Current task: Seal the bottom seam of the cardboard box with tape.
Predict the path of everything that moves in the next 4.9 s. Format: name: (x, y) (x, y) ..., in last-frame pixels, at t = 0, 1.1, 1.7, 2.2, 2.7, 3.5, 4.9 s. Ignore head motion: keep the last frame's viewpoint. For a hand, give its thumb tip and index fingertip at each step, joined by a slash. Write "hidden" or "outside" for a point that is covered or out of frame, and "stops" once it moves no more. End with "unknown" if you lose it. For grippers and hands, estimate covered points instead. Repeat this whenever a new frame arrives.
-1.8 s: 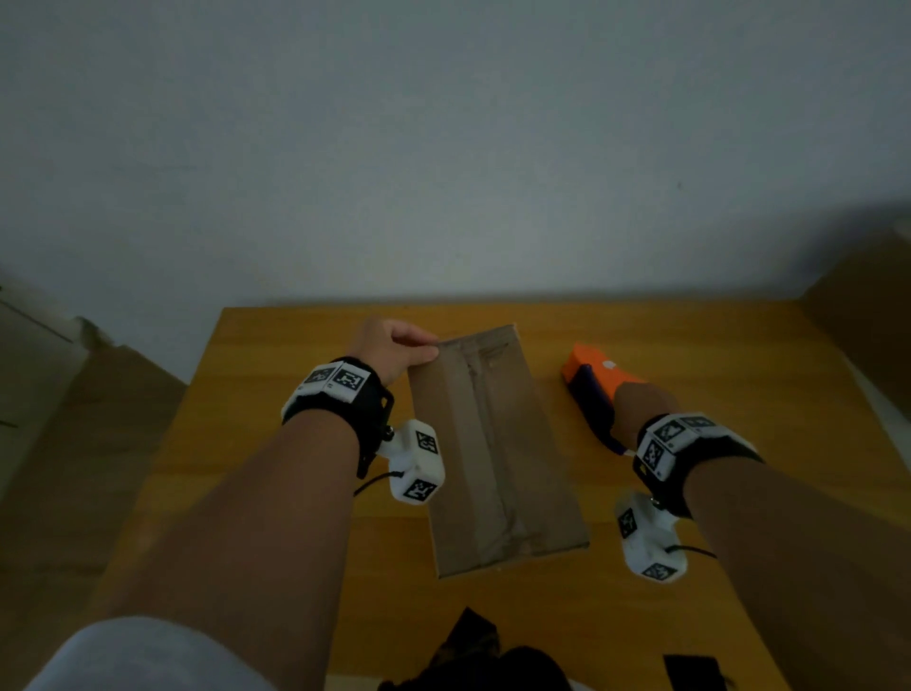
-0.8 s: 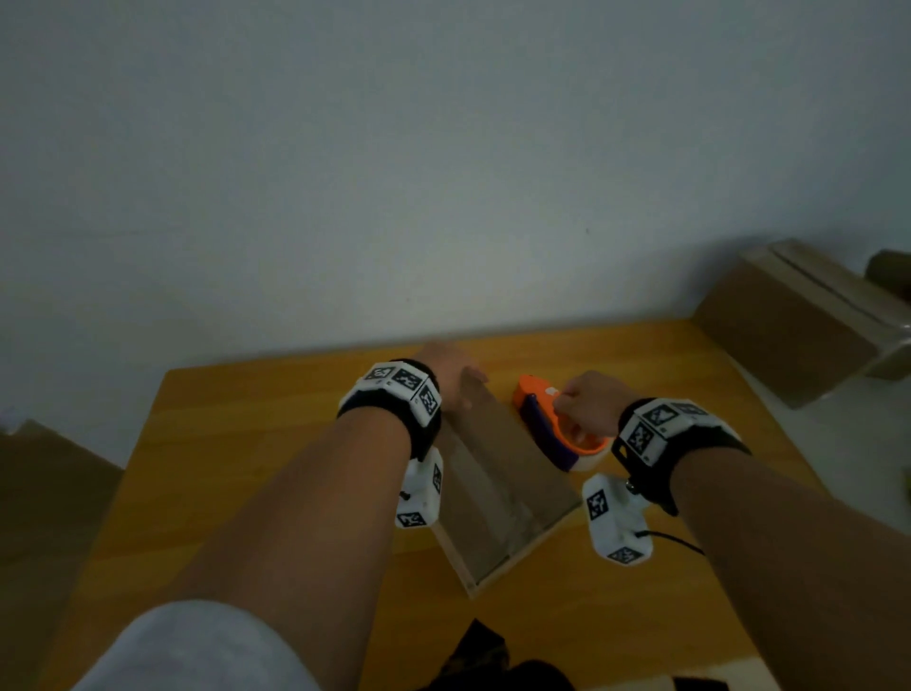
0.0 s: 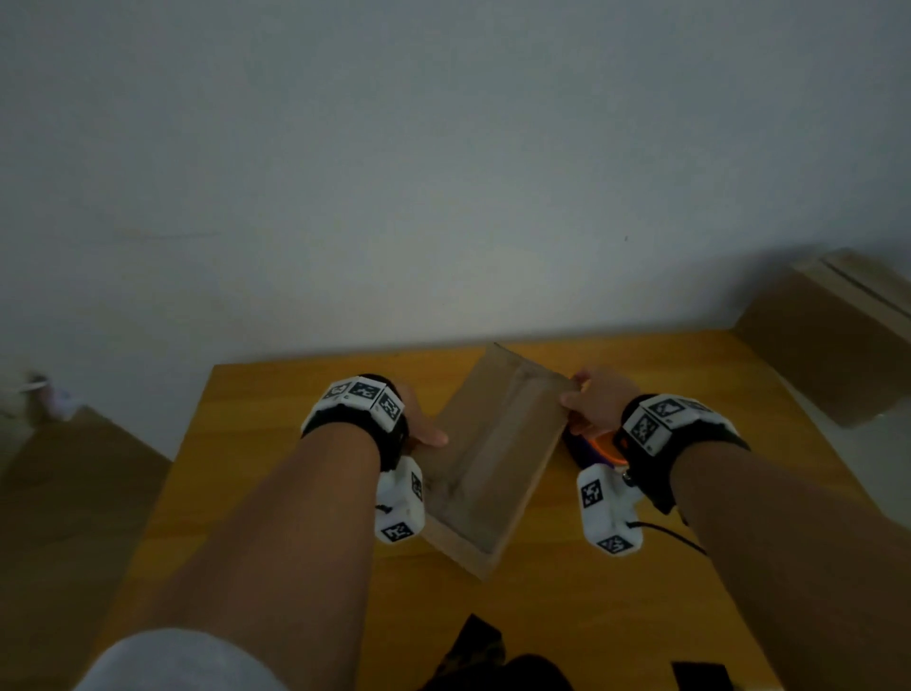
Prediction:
small cardboard box: (491, 456) (520, 464) (526, 465) (523, 476) (523, 476) (523, 476) (517, 463)
orange and purple tape dispenser: (594, 445) (589, 420) (598, 413) (621, 341) (619, 342) (600, 352) (596, 342)
left hand: (453, 441)/(401, 444) (520, 383)/(490, 375) (523, 388)/(495, 368) (541, 306)/(546, 314) (549, 299)/(549, 307) (508, 327)/(502, 336) (454, 363)/(457, 363)
right hand: (559, 393)/(570, 386) (584, 460)/(604, 452) (612, 430)/(610, 427) (664, 349)/(661, 348) (665, 354)/(661, 351) (607, 384)/(609, 344) (599, 366)/(617, 336)

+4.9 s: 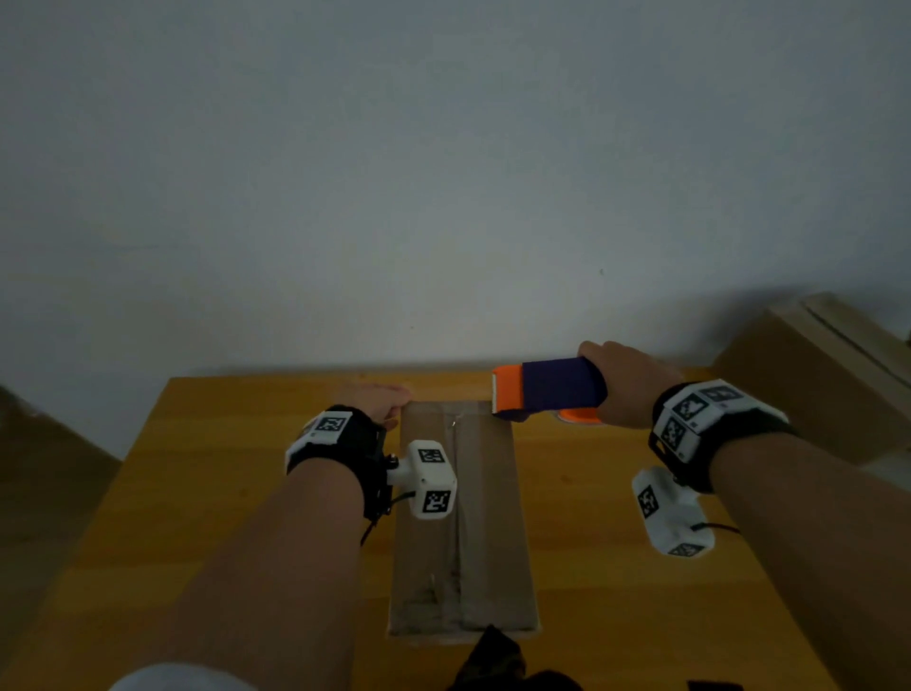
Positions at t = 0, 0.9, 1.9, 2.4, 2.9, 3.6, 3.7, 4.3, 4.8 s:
orange and purple tape dispenser: (551, 389) (548, 383) (557, 396) (557, 400) (562, 400) (563, 405) (564, 405) (560, 423) (554, 437)
left hand: (408, 398)/(410, 398) (429, 404)/(375, 375) (476, 409)/(434, 398) (491, 410)/(440, 364) (490, 410)/(438, 376) (492, 411)/(440, 379) (493, 412)/(441, 379) (472, 396)/(423, 377) (433, 395)/(424, 389)
right hand: (557, 412)/(579, 380) (555, 399)/(574, 367) (592, 409)/(587, 380) (601, 417)/(588, 385) (613, 420)/(596, 388) (600, 419)/(609, 404) (601, 414)/(608, 403) (559, 471)/(595, 438) (546, 435)/(557, 426)

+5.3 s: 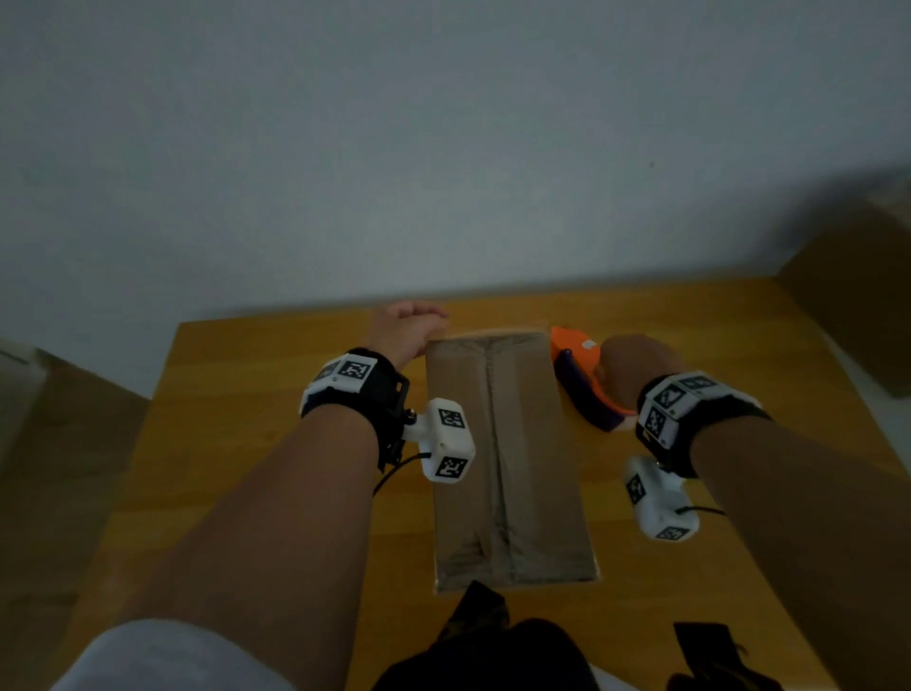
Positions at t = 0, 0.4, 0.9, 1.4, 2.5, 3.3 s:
small cardboard box: (505, 454) (505, 457) (505, 458) (504, 459) (456, 373) (463, 276)
left hand: (448, 323)/(450, 317) (478, 330)/(477, 330) (443, 340)/(440, 343) (457, 333)/(466, 326) (359, 327)/(356, 374) (378, 263)/(383, 267)
right hand: (600, 362)/(617, 384) (528, 318)/(524, 317) (538, 332)/(540, 342) (542, 334)/(562, 359) (533, 330)/(560, 357) (536, 276)/(541, 276)

